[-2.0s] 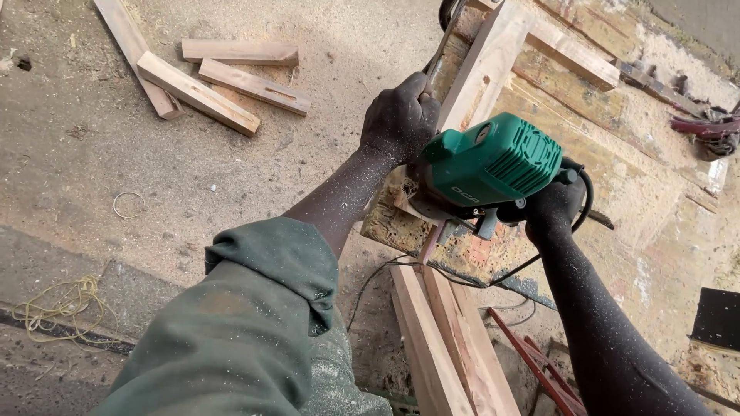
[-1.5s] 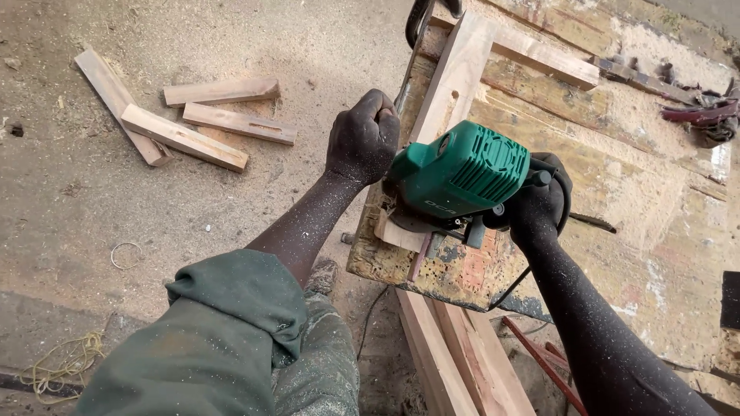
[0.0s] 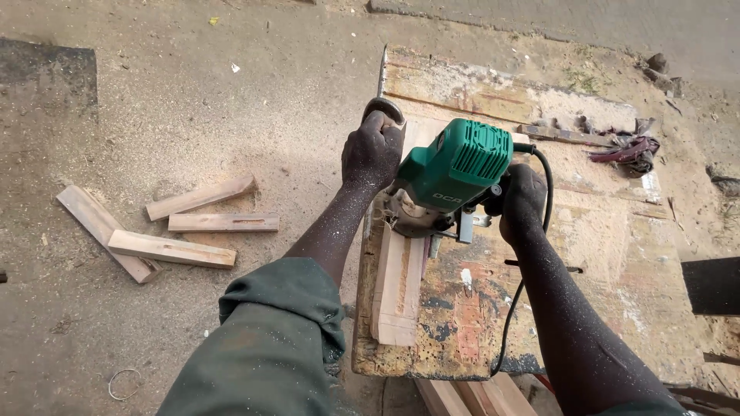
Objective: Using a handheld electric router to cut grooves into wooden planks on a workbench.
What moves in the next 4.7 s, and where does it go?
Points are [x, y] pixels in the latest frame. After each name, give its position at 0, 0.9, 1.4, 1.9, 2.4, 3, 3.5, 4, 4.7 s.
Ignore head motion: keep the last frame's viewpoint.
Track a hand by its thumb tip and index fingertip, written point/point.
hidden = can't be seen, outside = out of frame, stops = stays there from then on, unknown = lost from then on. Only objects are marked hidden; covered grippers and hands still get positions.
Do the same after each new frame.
green electric router: [445, 176] [457, 250] [542, 298] [599, 333] [566, 336] [541, 360] [544, 377] [544, 368] [509, 277]
long wooden plank with angled end: [405, 240] [405, 240] [407, 235] [447, 233] [453, 233] [451, 234] [451, 230] [445, 234] [445, 234]
left hand: [388, 132]/[392, 138] [393, 212]/[402, 211] [425, 242]/[394, 210] [468, 241]/[457, 198] [444, 275]/[426, 266] [427, 288]/[419, 280] [472, 244]/[433, 211] [464, 309]/[485, 316] [452, 224]/[452, 253]
right hand: [505, 170]/[500, 178] [511, 249]/[507, 263] [602, 318]/[593, 321] [657, 357]/[662, 373] [618, 357]/[631, 371] [590, 376]/[598, 380] [587, 398]/[598, 405] [626, 377]/[633, 389] [571, 247]/[563, 261]

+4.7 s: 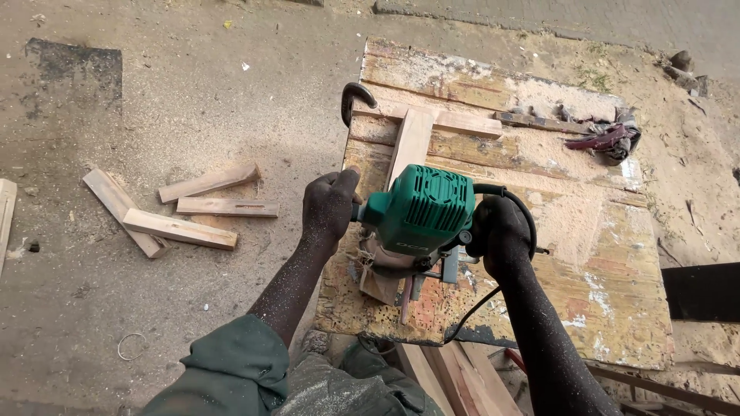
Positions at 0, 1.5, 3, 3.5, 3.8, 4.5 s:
green electric router: [416, 220] [412, 215] [407, 213] [409, 200] [410, 194] [412, 191]
left hand: [356, 166]/[361, 194] [351, 168]/[359, 174] [348, 167]/[354, 175] [353, 156]/[354, 161] [354, 153]/[359, 151] [358, 150]/[359, 152]
right hand: [480, 197]/[472, 210] [454, 214]/[458, 218] [459, 217]/[458, 223] [445, 204]/[450, 205] [440, 200]/[448, 207] [448, 193]/[451, 199]

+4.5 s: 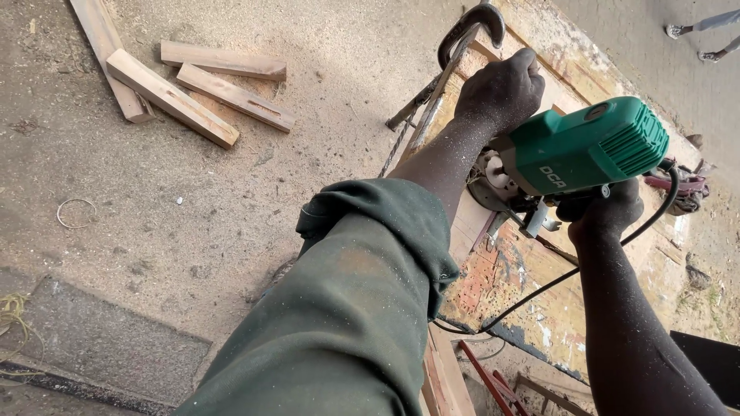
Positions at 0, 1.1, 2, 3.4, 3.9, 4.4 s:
green electric router: [567, 156] [537, 208] [524, 217] [554, 173] [550, 162] [552, 161]
left hand: [525, 76]/[523, 80] [489, 114]/[494, 119] [484, 125]/[491, 114] [517, 91]/[509, 89] [525, 85]/[518, 81] [528, 81]/[523, 74]
right hand: [613, 174]/[608, 183] [580, 236]/[582, 231] [572, 239]/[569, 252] [591, 199]/[587, 206] [586, 189]/[578, 187] [591, 185]/[587, 177]

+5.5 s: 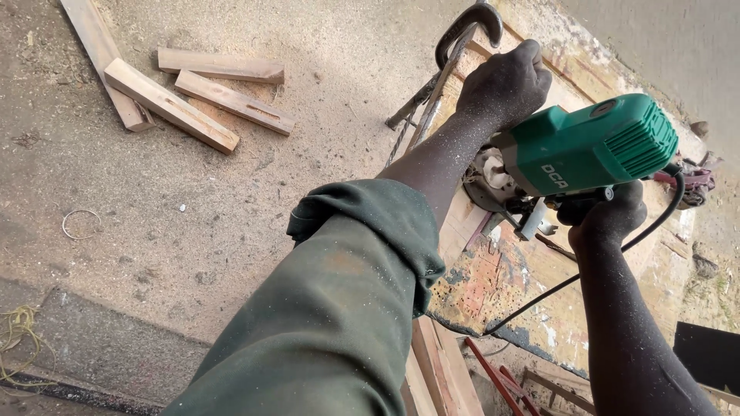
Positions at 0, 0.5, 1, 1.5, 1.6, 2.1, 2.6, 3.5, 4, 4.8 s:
green electric router: [575, 154] [557, 200] [534, 214] [525, 221] [522, 220] [530, 208] [514, 220] [516, 200] [549, 164] [568, 138]
left hand: [539, 71]/[533, 73] [514, 112]/[511, 111] [494, 126]/[488, 125] [482, 134]/[476, 136] [483, 134]/[477, 135] [489, 123]/[484, 124] [480, 130]/[472, 133] [483, 121]/[482, 124] [516, 79]/[505, 85] [530, 62]/[523, 62]
right hand: [620, 177]/[600, 182] [600, 225]/[595, 224] [583, 236]/[560, 225] [569, 240]/[564, 244] [570, 239]/[567, 243] [584, 232]/[577, 239] [579, 244]/[568, 253] [569, 230]/[558, 234] [599, 193]/[591, 204] [606, 172]/[586, 169]

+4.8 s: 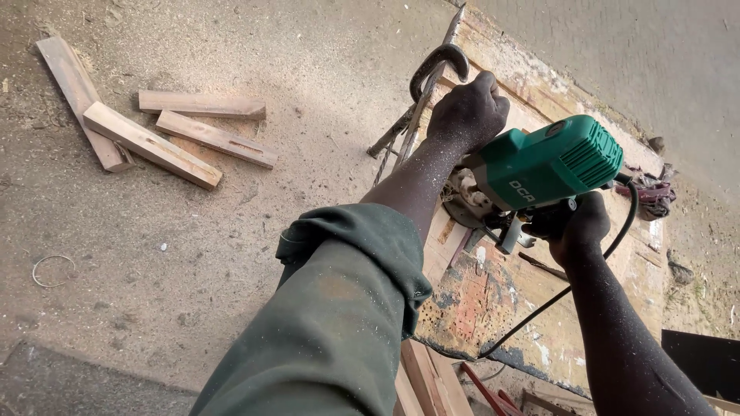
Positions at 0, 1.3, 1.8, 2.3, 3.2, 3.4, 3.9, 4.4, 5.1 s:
green electric router: [538, 168] [491, 239] [493, 230] [486, 230] [499, 198] [508, 184] [520, 166] [545, 146] [558, 151]
long wooden plank with angled end: [445, 231] [445, 231] [445, 231] [445, 231] [445, 231] [445, 231] [445, 231] [445, 231] [459, 187]
left hand: [496, 100]/[490, 101] [449, 163]/[446, 166] [449, 150]/[443, 157] [444, 150]/[438, 160] [462, 118]/[457, 127] [472, 108]/[464, 115] [485, 90]/[478, 94] [507, 67]/[499, 69] [418, 207]/[421, 200]
right hand: [576, 197]/[558, 195] [529, 257]/[525, 260] [543, 254]/[549, 275] [538, 260]/[540, 281] [548, 230]/[543, 238] [556, 216]/[548, 224] [561, 196]/[557, 209] [580, 180]/[577, 180] [610, 172]/[609, 188]

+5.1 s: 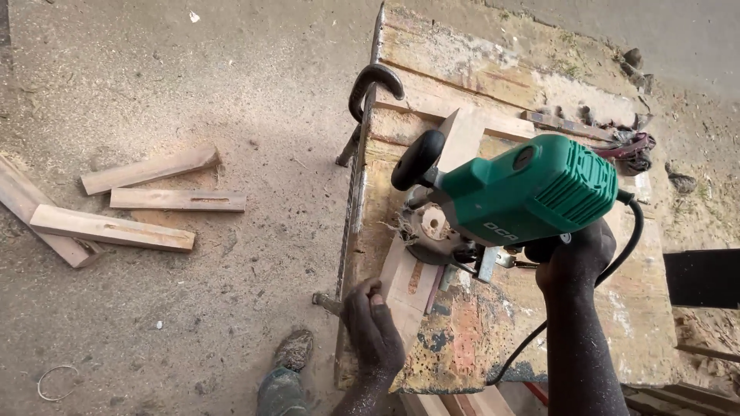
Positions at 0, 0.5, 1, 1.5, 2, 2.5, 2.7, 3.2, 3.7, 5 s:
green electric router: [515, 196] [547, 214] [560, 257] [540, 332] [510, 324] [515, 327] [511, 330] [516, 315] [504, 300] [546, 231]
long wooden plank with angled end: [419, 260] [596, 331] stops
left hand: [378, 303]/[382, 284] [427, 240]/[414, 228] [492, 204]/[479, 221] [460, 277]/[460, 291] [434, 280]/[435, 289] [435, 287]/[436, 295] [436, 294]/[437, 304] [455, 293]/[441, 292] [447, 260]/[441, 265] [503, 179]/[493, 189]
right hand: [575, 213]/[577, 236] [600, 198]/[601, 206] [631, 243]/[619, 238] [605, 325]/[618, 336] [580, 319]/[590, 327] [583, 326]/[596, 337] [579, 327]/[581, 330] [599, 316]/[579, 308] [584, 301]/[565, 288] [596, 212]/[586, 216]

